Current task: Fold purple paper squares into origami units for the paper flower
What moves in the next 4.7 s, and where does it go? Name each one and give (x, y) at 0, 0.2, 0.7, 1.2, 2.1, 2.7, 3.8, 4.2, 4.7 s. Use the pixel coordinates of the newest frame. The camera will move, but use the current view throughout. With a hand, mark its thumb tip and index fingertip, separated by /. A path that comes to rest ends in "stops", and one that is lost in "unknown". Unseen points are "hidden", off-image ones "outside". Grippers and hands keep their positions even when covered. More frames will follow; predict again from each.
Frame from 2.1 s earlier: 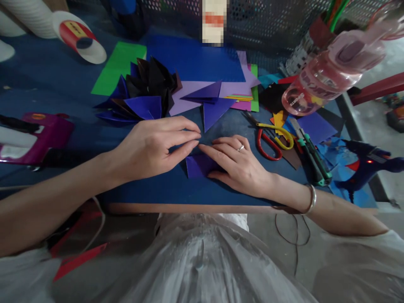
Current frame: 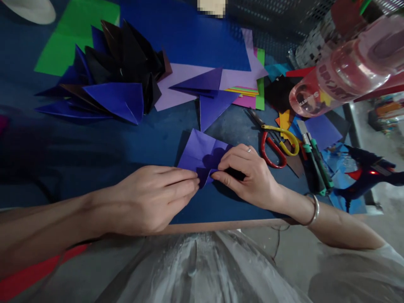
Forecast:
left hand: (179, 194)/(197, 197) (176, 193)/(194, 197) (182, 196)/(196, 193) (186, 191)/(207, 185) (204, 202)/(207, 184) (205, 200)/(208, 184) (203, 201)/(205, 188) (178, 172)/(205, 171) (164, 165)/(199, 177)
right hand: (211, 172)/(219, 175) (210, 169)/(218, 173) (210, 167)/(219, 173) (210, 167)/(219, 172) (208, 167)/(217, 167) (222, 163)/(217, 162) (230, 164)/(221, 158) (227, 175)/(206, 178) (228, 178)/(208, 178)

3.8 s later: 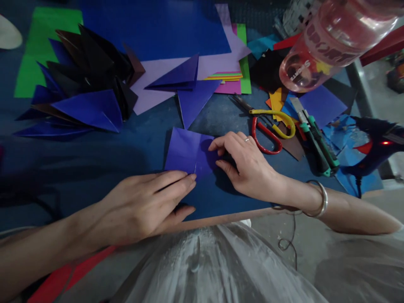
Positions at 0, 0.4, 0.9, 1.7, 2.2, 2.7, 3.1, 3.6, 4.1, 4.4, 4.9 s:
left hand: (193, 200)/(195, 186) (163, 174)/(191, 169) (149, 169)/(186, 176) (196, 167)/(191, 168) (192, 164)/(187, 165) (190, 163)/(186, 161) (187, 162)/(176, 164) (184, 160)/(171, 164) (190, 163)/(189, 166) (190, 162)/(183, 168) (194, 166)/(185, 169)
right hand: (220, 158)/(210, 153) (216, 170)/(197, 175) (217, 173)/(198, 175) (211, 194)/(200, 191) (213, 191)/(200, 191) (213, 185)/(192, 185) (213, 186)/(192, 187) (214, 185)/(191, 186) (213, 187)/(191, 188) (214, 185)/(196, 186) (211, 190)/(197, 189)

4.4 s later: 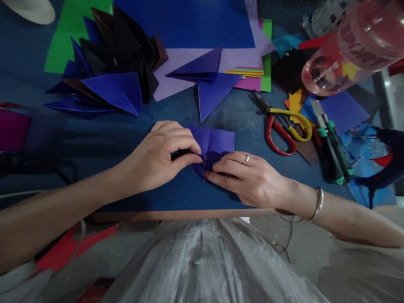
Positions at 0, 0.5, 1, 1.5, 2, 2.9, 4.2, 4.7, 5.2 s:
left hand: (203, 152)/(195, 158) (206, 157)/(196, 159) (205, 157)/(196, 160) (202, 156)/(196, 162) (198, 156)/(194, 162) (199, 155)/(189, 156) (198, 149)/(186, 160) (200, 150)/(181, 159) (191, 148)/(185, 142)

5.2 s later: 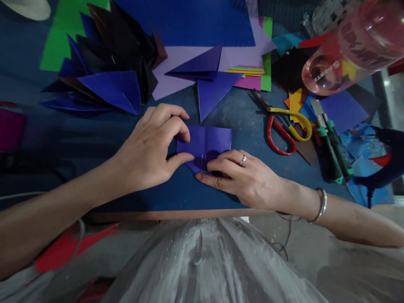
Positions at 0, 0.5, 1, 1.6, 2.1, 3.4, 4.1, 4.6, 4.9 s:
left hand: (190, 147)/(185, 142) (179, 157)/(196, 161) (184, 182)/(198, 179) (177, 195)/(201, 187) (178, 194)/(202, 190) (185, 187)/(208, 177) (182, 180)/(209, 182) stops
right hand: (222, 179)/(198, 175) (221, 178)/(198, 176) (206, 166)/(206, 157) (203, 158)/(213, 163) (201, 154)/(212, 161) (202, 156)/(210, 159) (199, 164)/(208, 151) (212, 156)/(218, 142) (222, 149)/(220, 142)

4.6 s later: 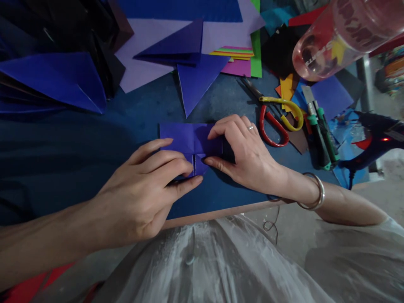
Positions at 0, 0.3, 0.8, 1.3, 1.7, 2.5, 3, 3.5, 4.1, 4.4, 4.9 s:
left hand: (172, 189)/(203, 183) (173, 188)/(204, 183) (178, 193)/(200, 184) (172, 192)/(192, 184) (170, 197)/(192, 185) (169, 181)/(185, 170) (173, 183)/(190, 171) (177, 194)/(191, 177) (187, 194)/(195, 173) (187, 197)/(195, 185) (182, 159)/(179, 158)
right hand: (203, 156)/(208, 139) (214, 147)/(211, 139) (213, 168)/(199, 172) (211, 181)/(205, 182) (207, 185)/(204, 186) (212, 182)/(200, 178) (212, 182)/(200, 177) (211, 181)/(201, 177) (212, 182)/(201, 177) (213, 179)/(204, 176) (211, 185)/(198, 180)

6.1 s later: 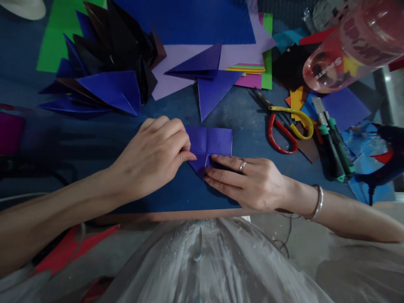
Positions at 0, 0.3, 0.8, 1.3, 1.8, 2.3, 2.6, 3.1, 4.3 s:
left hand: (196, 149)/(183, 154) (194, 150)/(183, 156) (192, 149)/(183, 155) (190, 149)/(179, 151) (179, 137)/(180, 140) (206, 197)/(205, 177) (199, 188)/(199, 172) (187, 170)/(191, 165) (183, 170)/(190, 165)
right hand: (220, 184)/(208, 181) (218, 185)/(210, 182) (222, 180)/(201, 177) (221, 181)/(201, 176) (221, 182)/(202, 177) (217, 185)/(206, 177) (218, 184)/(205, 178) stops

